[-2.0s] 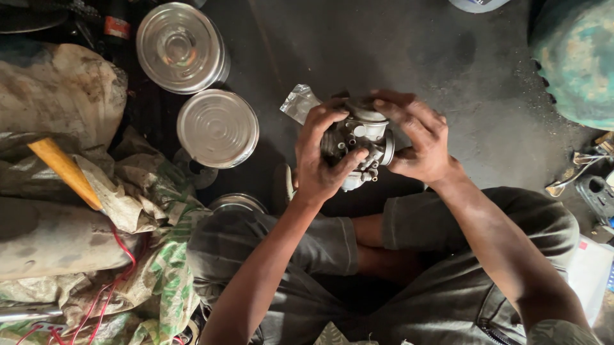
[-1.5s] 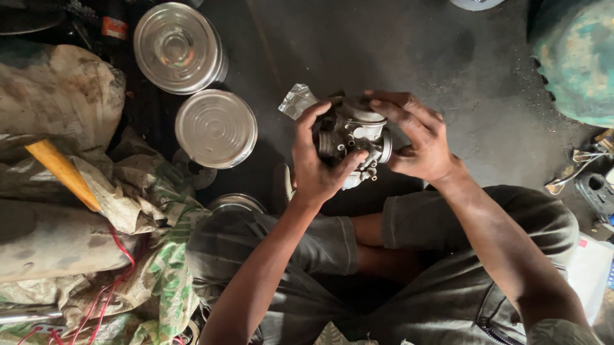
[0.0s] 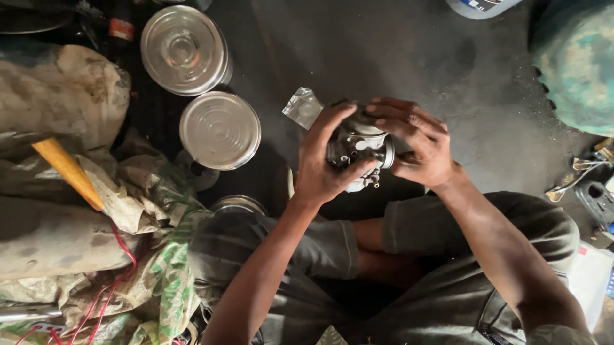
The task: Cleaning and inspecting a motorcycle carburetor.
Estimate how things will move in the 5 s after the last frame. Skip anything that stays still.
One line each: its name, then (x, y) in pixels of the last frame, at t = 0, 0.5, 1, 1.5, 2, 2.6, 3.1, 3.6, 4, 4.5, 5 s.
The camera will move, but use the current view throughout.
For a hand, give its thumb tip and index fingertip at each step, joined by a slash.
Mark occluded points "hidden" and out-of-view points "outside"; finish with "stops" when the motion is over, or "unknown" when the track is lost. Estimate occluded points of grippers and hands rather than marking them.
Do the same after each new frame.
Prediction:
silver metal motorcycle carburetor: (357, 147) (349, 140) (346, 134) (353, 138) (355, 139) (354, 137) (348, 132) (350, 127) (356, 128) (362, 128) (356, 138)
left hand: (379, 161)/(353, 109) (368, 153)/(357, 116) (358, 158)/(362, 120) (359, 169)/(369, 128) (360, 171)/(369, 132) (358, 165)/(363, 121) (360, 159)/(359, 119) (370, 143)/(367, 117) (368, 142)/(372, 127) (378, 165)/(376, 135) (370, 170)/(370, 108)
right hand: (376, 148)/(381, 120) (385, 143)/(381, 134) (371, 138)/(373, 130) (375, 139)/(382, 132) (376, 143)/(381, 137) (373, 144)/(386, 142) (370, 144)/(386, 149) (378, 139)/(360, 137) (380, 147)/(368, 116) (382, 154)/(371, 116) (374, 161)/(366, 124)

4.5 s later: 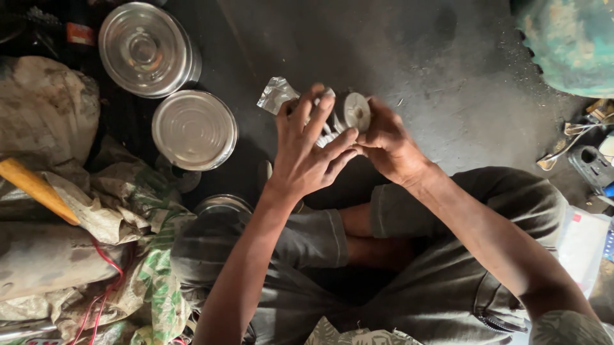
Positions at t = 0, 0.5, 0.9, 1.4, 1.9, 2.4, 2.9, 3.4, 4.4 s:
silver metal motorcycle carburetor: (341, 118) (336, 129) (331, 129) (332, 130) (330, 127) (325, 123) (326, 122) (326, 121) (345, 141)
left hand: (361, 155)/(354, 124) (353, 161)/(346, 96) (346, 159)/(336, 99) (349, 153)/(333, 99) (349, 145)/(324, 97) (348, 137)/(317, 94) (349, 135)/(318, 93) (350, 134)/(320, 93) (349, 156)/(345, 118)
right hand: (363, 143)/(350, 104) (356, 151)/(345, 113) (361, 148)/(346, 103) (357, 149)/(340, 103) (356, 143)/(348, 97) (357, 136)/(355, 105) (355, 134)/(362, 89) (357, 132)/(362, 100) (359, 127)/(361, 116)

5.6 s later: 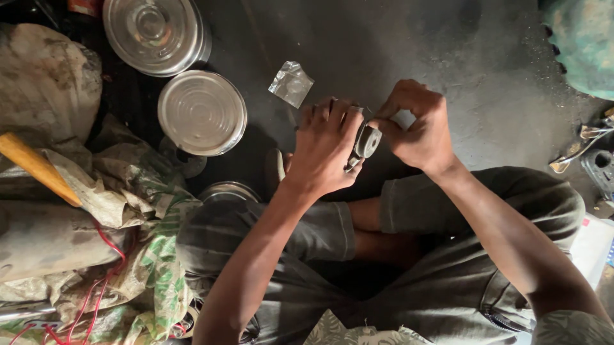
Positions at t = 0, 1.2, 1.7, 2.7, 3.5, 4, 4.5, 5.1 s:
silver metal motorcycle carburetor: (357, 142) (340, 111) (342, 113) (346, 115) (339, 110) stops
left hand: (354, 157)/(356, 111) (361, 132)/(330, 87) (364, 129)/(332, 89) (361, 131)/(339, 96) (361, 130)/(330, 85) (362, 130)/(330, 88) (359, 132)/(330, 88) (363, 126)/(327, 84)
right hand: (376, 122)/(384, 120) (370, 129)/(380, 117) (372, 128)/(383, 115) (374, 124)/(386, 126) (369, 118)/(383, 116) (367, 123)/(379, 119) (368, 124)/(376, 120) (366, 121)/(371, 122)

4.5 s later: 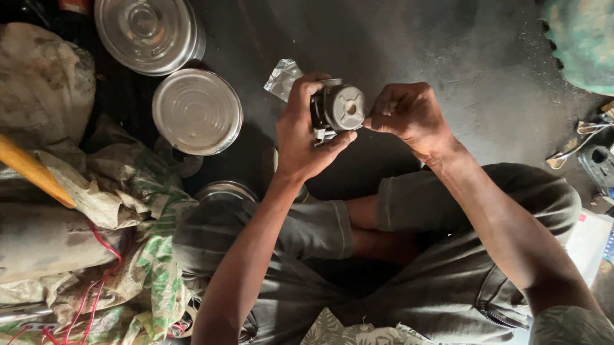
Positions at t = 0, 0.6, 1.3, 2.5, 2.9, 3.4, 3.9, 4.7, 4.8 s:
silver metal motorcycle carburetor: (336, 110) (335, 107) (331, 105) (336, 107) (304, 110) (344, 131) (347, 93) (331, 102) (331, 102)
left hand: (357, 130)/(328, 87) (361, 125)/(324, 82) (356, 115)/(318, 83) (298, 92)/(319, 87) (259, 95)/(297, 67) (367, 151)/(346, 92) (288, 104)/(317, 81) (298, 104)/(305, 72) (296, 104)/(303, 71)
right hand: (366, 123)/(374, 119) (363, 120)/(369, 120) (367, 110)/(356, 119) (349, 143)/(346, 93) (353, 162)/(348, 143) (385, 139)/(338, 136) (370, 132)/(367, 99) (353, 143)/(344, 109) (352, 143)/(342, 109)

